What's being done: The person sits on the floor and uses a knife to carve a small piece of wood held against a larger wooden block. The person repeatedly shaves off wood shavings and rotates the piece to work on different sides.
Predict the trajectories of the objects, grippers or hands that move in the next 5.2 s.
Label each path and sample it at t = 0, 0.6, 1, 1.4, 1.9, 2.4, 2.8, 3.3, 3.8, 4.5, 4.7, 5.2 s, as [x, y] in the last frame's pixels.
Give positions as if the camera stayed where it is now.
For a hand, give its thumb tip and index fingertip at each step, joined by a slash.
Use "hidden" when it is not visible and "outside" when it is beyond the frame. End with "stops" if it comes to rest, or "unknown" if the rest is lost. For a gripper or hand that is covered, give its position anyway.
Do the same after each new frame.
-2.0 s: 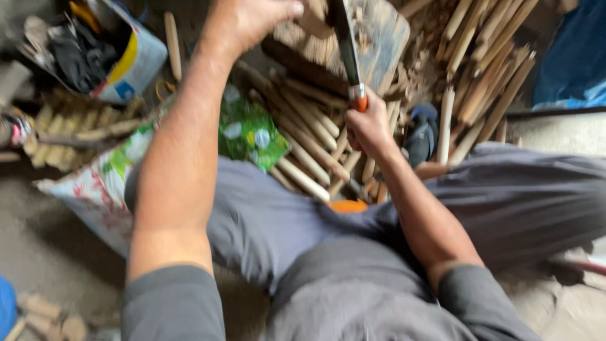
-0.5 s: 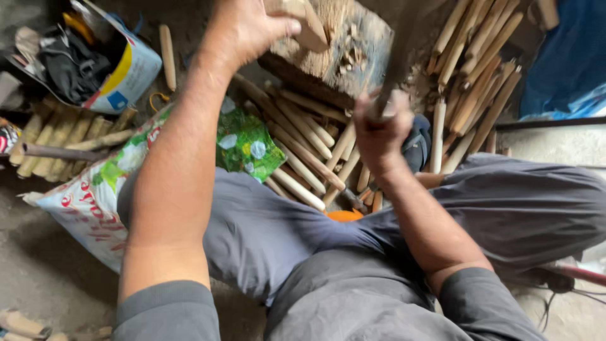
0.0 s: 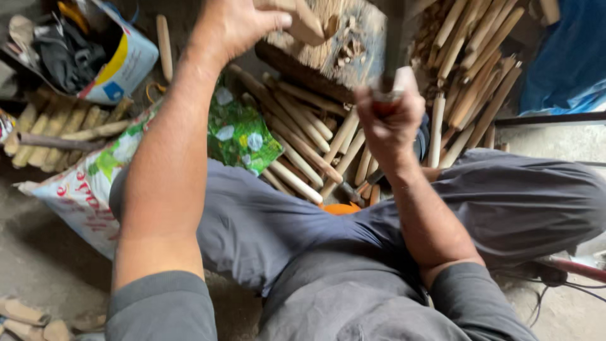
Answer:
large knife with orange handle: [393, 47] [408, 57] [345, 32] [351, 42] [340, 55] [339, 51] [343, 55] [359, 53] [378, 49] [330, 53] [335, 54] [338, 51]
roughly carved piece of wood: [295, 15] [300, 22] outside [301, 2] [287, 27] [300, 38] [297, 40] [300, 38] [300, 37] [297, 37] [294, 31] [298, 38]
left hand: [287, 30]/[278, 4] [292, 31]/[280, 2] [294, 8]/outside [294, 19]/outside [282, 37]/outside [297, 54]/[291, 16] [298, 56]/[289, 18] [300, 56]/[293, 20] [299, 59]/[292, 22] [301, 55]/[292, 17] [300, 54]/[291, 16] [298, 62]/[288, 23]
right hand: [361, 105]/[374, 104] [366, 100]/[375, 105] [347, 113]/[347, 105] [351, 110]/[352, 97] [341, 121]/[349, 119] [339, 103]/[346, 101] [341, 107]/[349, 109] [346, 106]/[355, 109] [352, 101]/[363, 101] [340, 103]/[340, 101] [337, 119]/[340, 110] [339, 116]/[339, 102]

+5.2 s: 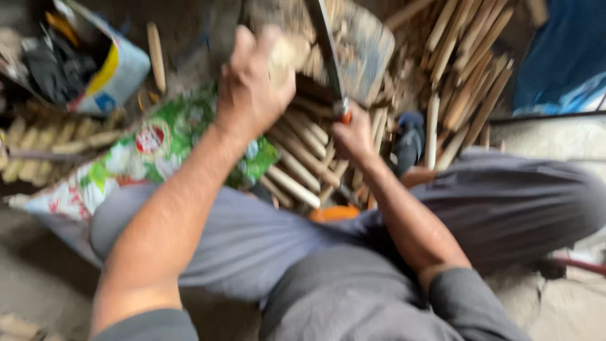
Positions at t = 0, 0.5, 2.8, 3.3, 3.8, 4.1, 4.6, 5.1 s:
large knife with orange handle: [329, 59] [329, 72] [381, 58] [353, 63] [354, 60] [336, 61] [332, 60] [341, 58]
roughly carved piece of wood: [286, 53] [286, 63] [286, 32] [285, 38] [285, 44] [282, 37] [281, 40] [287, 35]
left hand: [288, 77]/[275, 39] [279, 76]/[266, 29] [257, 52]/[256, 31] unknown
right hand: [334, 125]/[333, 110] [333, 130]/[334, 118] [355, 109]/[365, 110] [348, 111]/[358, 112] [356, 111]/[359, 109] [345, 117]/[347, 113] [339, 118]/[348, 116] [344, 108]/[353, 106]

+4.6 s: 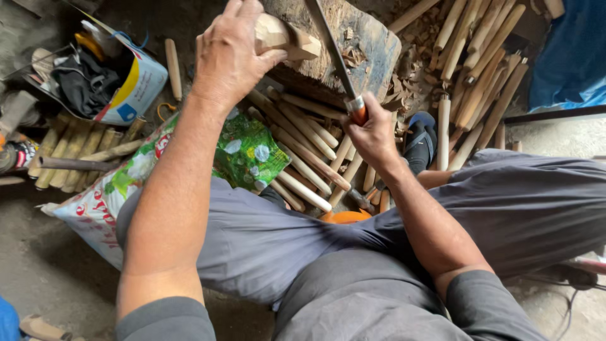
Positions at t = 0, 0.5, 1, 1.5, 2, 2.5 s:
large knife with orange handle: [336, 57] [345, 53] [360, 52] [365, 50] [349, 49] [335, 22]
roughly carved piece of wood: [284, 38] [290, 33] [293, 33] [286, 36] [275, 30] [283, 17]
left hand: [280, 52]/[257, 4] [291, 60]/[271, 13] [289, 61]/[275, 18] [290, 60]/[276, 17] [275, 31]/[247, 12] [275, 68]/[269, 42]
right hand: [345, 113]/[354, 111] [349, 103]/[358, 100] [359, 101]/[365, 101] [359, 99]/[366, 101] [360, 102]/[373, 87] [349, 85]/[367, 56]

